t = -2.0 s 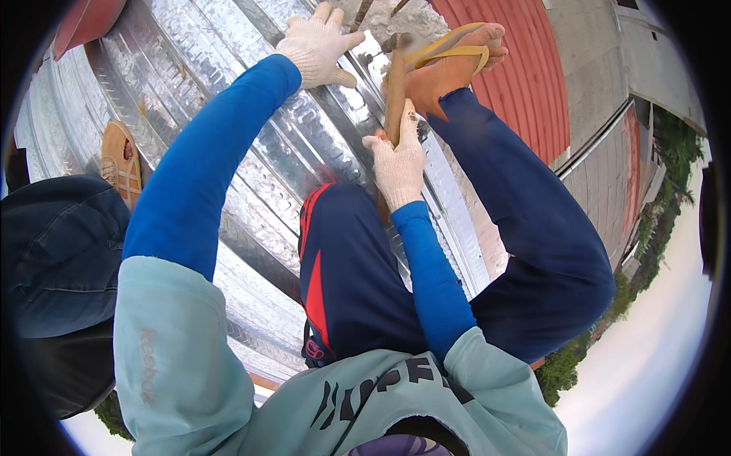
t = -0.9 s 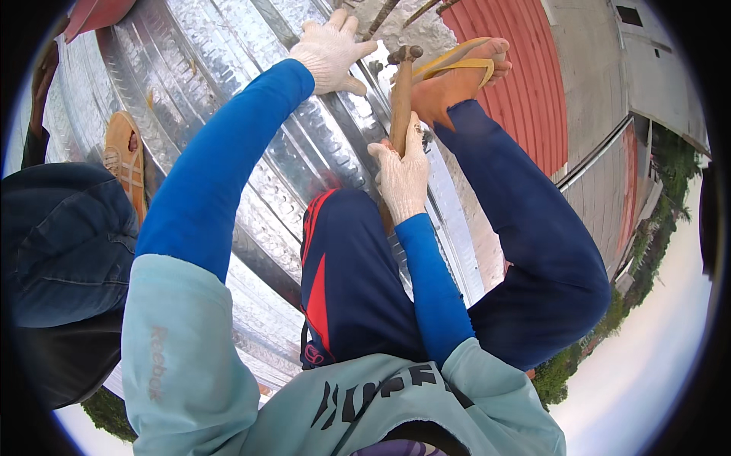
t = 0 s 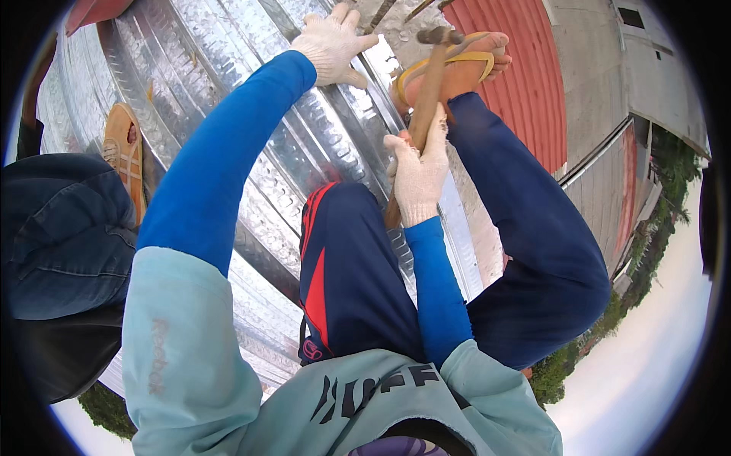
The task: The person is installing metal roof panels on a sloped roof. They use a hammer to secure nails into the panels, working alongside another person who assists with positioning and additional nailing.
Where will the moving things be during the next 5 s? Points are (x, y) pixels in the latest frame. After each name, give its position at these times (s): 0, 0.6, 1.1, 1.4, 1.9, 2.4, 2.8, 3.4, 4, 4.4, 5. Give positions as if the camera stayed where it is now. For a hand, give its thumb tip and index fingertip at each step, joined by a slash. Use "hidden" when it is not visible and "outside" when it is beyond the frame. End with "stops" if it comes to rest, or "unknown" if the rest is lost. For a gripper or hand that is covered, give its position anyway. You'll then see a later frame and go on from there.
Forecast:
wooden-handled hammer: (423, 117) (413, 117) (434, 136) (454, 180) (622, 356) (614, 284) (492, 174) (469, 107) (450, 135) (446, 166) (447, 163)
left hand: (361, 84)/(375, 39) (367, 79)/(377, 33) (368, 87)/(363, 39) (356, 107)/(339, 82) (352, 94)/(338, 76) (347, 92)/(331, 76) (344, 103)/(347, 76) (361, 104)/(359, 70) (365, 104)/(359, 73) (367, 104)/(357, 79) (368, 106)/(358, 81)
right hand: (389, 141)/(429, 110) (392, 137)/(432, 105) (404, 157)/(426, 130) (427, 192)/(437, 173) (568, 379)/(603, 340) (580, 295)/(591, 287) (478, 204)/(488, 193) (451, 133)/(463, 123) (435, 154)/(437, 151) (434, 185)/(433, 178) (439, 182)/(436, 175)

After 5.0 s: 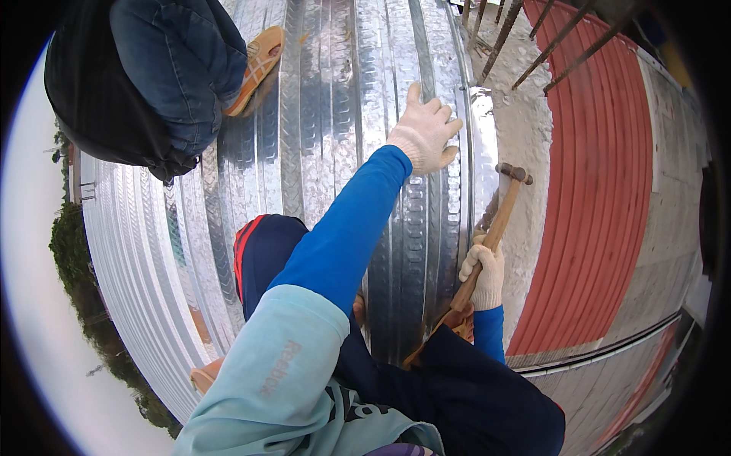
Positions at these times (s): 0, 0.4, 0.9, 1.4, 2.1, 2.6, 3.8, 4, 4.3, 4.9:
wooden-handled hammer: (493, 234) (494, 235) (495, 232) (492, 236) (498, 139) (500, 139) (499, 129) (499, 134) (503, 125) (515, 222)
right hand: (477, 246)/(478, 241) (477, 247)/(476, 240) (478, 245)/(475, 240) (477, 245)/(474, 237) (486, 167)/(503, 163) (489, 165)/(504, 162) (484, 159)/(502, 157) (491, 159)/(507, 159) (483, 163)/(498, 160) (489, 238)/(498, 238)

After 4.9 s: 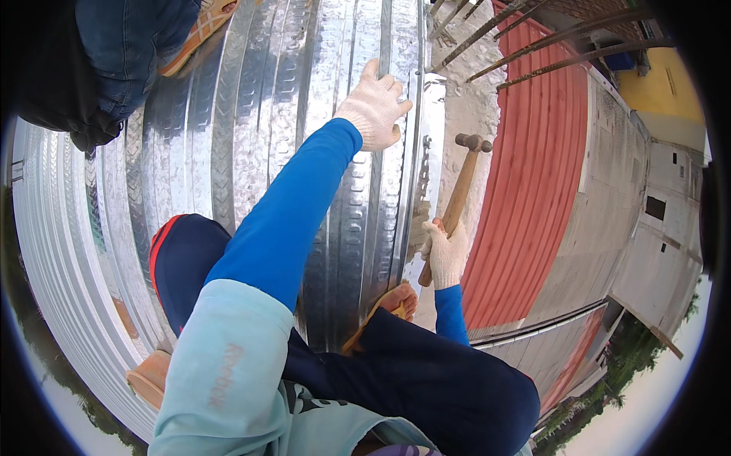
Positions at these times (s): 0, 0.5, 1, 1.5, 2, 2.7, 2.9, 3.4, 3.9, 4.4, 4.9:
wooden-handled hammer: (455, 209) (430, 237) (427, 238) (426, 237) (427, 238) (434, 239) (432, 238) (467, 184) (464, 158) (439, 184) (413, 193)
left hand: (392, 121)/(402, 103) (395, 124)/(412, 99) (389, 126)/(407, 99) (391, 121)/(404, 98) (392, 121)/(400, 98) (397, 120)/(396, 105) (391, 118)/(389, 107) (397, 126)/(389, 113) outside outside outside
right hand: (428, 222)/(436, 223) (405, 248)/(411, 246) (406, 247)/(408, 245) (407, 246)/(406, 240) (410, 249)/(409, 240) (413, 254)/(415, 249) (408, 261)/(414, 256) (459, 217)/(467, 205) (493, 187)/(502, 174) (450, 218)/(468, 211) (405, 221)/(424, 222)

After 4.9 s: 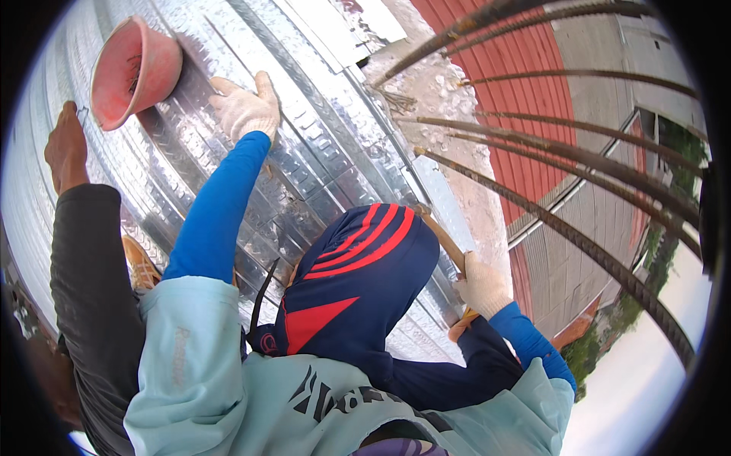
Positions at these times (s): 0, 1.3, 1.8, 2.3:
wooden-handled hammer: (452, 252) (409, 217) (409, 224) (408, 208)
left hand: (264, 73)/(210, 82) (281, 63)/(244, 52) (275, 61)/(238, 49) (267, 53)/(234, 45)
right hand: (458, 279)/(468, 268) (387, 211)/(390, 219) (382, 223)/(401, 222) (379, 215)/(417, 215)

